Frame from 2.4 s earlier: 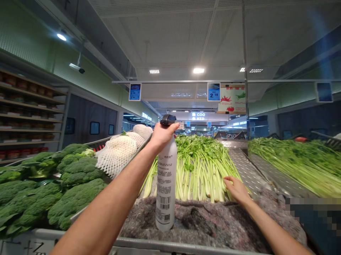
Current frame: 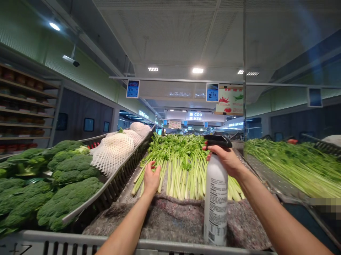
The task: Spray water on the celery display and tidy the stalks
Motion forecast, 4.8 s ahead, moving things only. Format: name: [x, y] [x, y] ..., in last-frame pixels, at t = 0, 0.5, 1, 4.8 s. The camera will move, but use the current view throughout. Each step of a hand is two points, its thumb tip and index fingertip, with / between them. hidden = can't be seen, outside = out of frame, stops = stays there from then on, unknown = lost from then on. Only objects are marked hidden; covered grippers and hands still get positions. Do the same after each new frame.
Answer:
white spray bottle with black nozzle: [216, 190] [207, 192] [234, 182] [202, 148]
left hand: [159, 165]/[156, 162] [150, 163]/[145, 158] [150, 164]/[147, 158] unknown
right hand: [208, 147]/[206, 143] [193, 152]/[189, 148] [234, 137]/[232, 133] [198, 136]/[198, 137]

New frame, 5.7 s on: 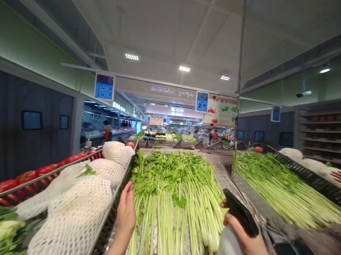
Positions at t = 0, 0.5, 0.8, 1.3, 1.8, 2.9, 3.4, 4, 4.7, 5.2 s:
white spray bottle with black nozzle: [233, 239] outside outside [261, 243] [249, 245] [216, 236] outside outside outside outside
left hand: [132, 190]/[131, 182] [154, 187]/[152, 178] [155, 187]/[152, 178] [151, 185]/[147, 175] [148, 182]/[146, 173] [142, 185]/[140, 176] [128, 175]/[129, 164] [132, 176]/[133, 166] [140, 174]/[139, 164] [145, 176]/[145, 167]
right hand: [228, 212]/[224, 209] [260, 224]/[255, 220] [265, 224]/[260, 220] [252, 219]/[245, 208] [240, 207]/[236, 200] [206, 226]/[200, 219] [199, 234]/[193, 222] [214, 221]/[211, 210] [244, 217]/[241, 209] [244, 210]/[239, 202]

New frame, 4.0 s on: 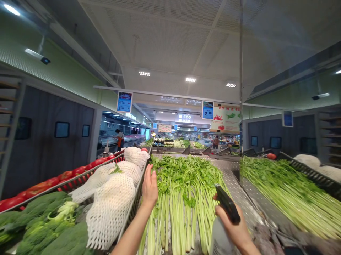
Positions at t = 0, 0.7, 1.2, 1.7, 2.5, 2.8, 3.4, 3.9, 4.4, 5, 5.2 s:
white spray bottle with black nozzle: [223, 234] [249, 241] [250, 246] [250, 251] outside outside [263, 251] [263, 249] outside outside outside
left hand: [154, 172]/[153, 165] [159, 170]/[158, 164] [163, 173]/[162, 166] [159, 173]/[158, 166] [153, 180]/[152, 171] [154, 180]/[153, 171] [162, 175]/[161, 166] [158, 178]/[158, 170] [150, 180]/[150, 171] [149, 182]/[150, 173] [153, 183]/[153, 174]
right hand: [217, 206]/[215, 199] [244, 209]/[242, 203] [244, 203]/[240, 197] [244, 208]/[241, 201] [208, 221]/[204, 212] [220, 219]/[216, 209] [262, 203]/[258, 196] [255, 196]/[251, 191] [241, 218]/[235, 211] [210, 249]/[204, 233] [208, 250]/[201, 236]

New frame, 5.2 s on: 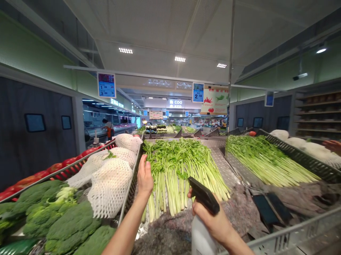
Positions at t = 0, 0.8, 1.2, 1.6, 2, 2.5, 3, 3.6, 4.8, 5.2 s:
white spray bottle with black nozzle: [203, 231] [260, 234] [255, 234] [220, 226] [191, 216] [181, 190] [212, 183] [233, 183] [177, 197] [166, 205]
right hand: [195, 203]/[191, 195] [248, 195]/[244, 191] [243, 197]/[242, 198] [211, 191]/[206, 182] [181, 193]/[177, 185] [173, 163]/[172, 160] [207, 154]/[206, 150] [227, 157]/[226, 156] [166, 178]/[169, 167] [199, 185]/[200, 177]

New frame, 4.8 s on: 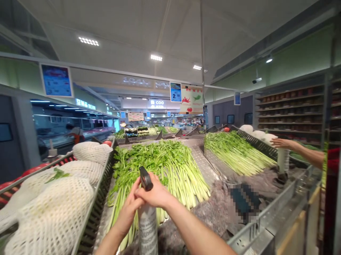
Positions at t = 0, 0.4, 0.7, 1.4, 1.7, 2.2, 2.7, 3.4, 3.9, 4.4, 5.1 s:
white spray bottle with black nozzle: [148, 220] [130, 236] [118, 243] [136, 235] [137, 235] [159, 228] [167, 221] [180, 218] [191, 210] [197, 210] [173, 220]
left hand: [146, 194]/[143, 176] [127, 198]/[127, 190] [126, 192]/[125, 189] [138, 187]/[135, 186] [141, 189]/[138, 187] [162, 189]/[159, 181] [171, 183]/[168, 179] [182, 180]/[180, 175] [192, 172]/[189, 168] [200, 174]/[197, 170] [174, 176]/[171, 173]
right hand: [133, 197]/[139, 180] [177, 194]/[179, 183] [205, 201]/[205, 195] [195, 185]/[193, 179] [199, 196]/[197, 189] [204, 211]/[201, 204] [203, 212]/[200, 204] [204, 211]/[201, 204] [204, 211]/[201, 204] [208, 197]/[206, 191] [205, 206]/[204, 200]

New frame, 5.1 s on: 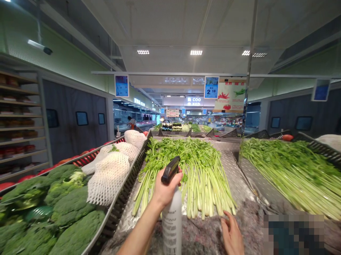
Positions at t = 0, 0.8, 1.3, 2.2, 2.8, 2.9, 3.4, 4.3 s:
white spray bottle with black nozzle: [172, 212] [141, 214] [137, 208] [131, 219] [128, 224] [129, 223] [138, 220] [157, 214]
left hand: [182, 173]/[182, 170] [153, 171]/[153, 169] [143, 170]/[142, 170] [139, 176]/[138, 175] [137, 182]/[137, 178] [138, 183]/[138, 179] [148, 181]/[148, 176] [168, 177]/[167, 174]
right hand: [223, 219]/[223, 212] [203, 181]/[204, 175] [204, 185]/[204, 178] [203, 189]/[204, 183] [202, 195]/[203, 189] [201, 196]/[203, 190] [197, 198]/[198, 192] [200, 201]/[201, 194]

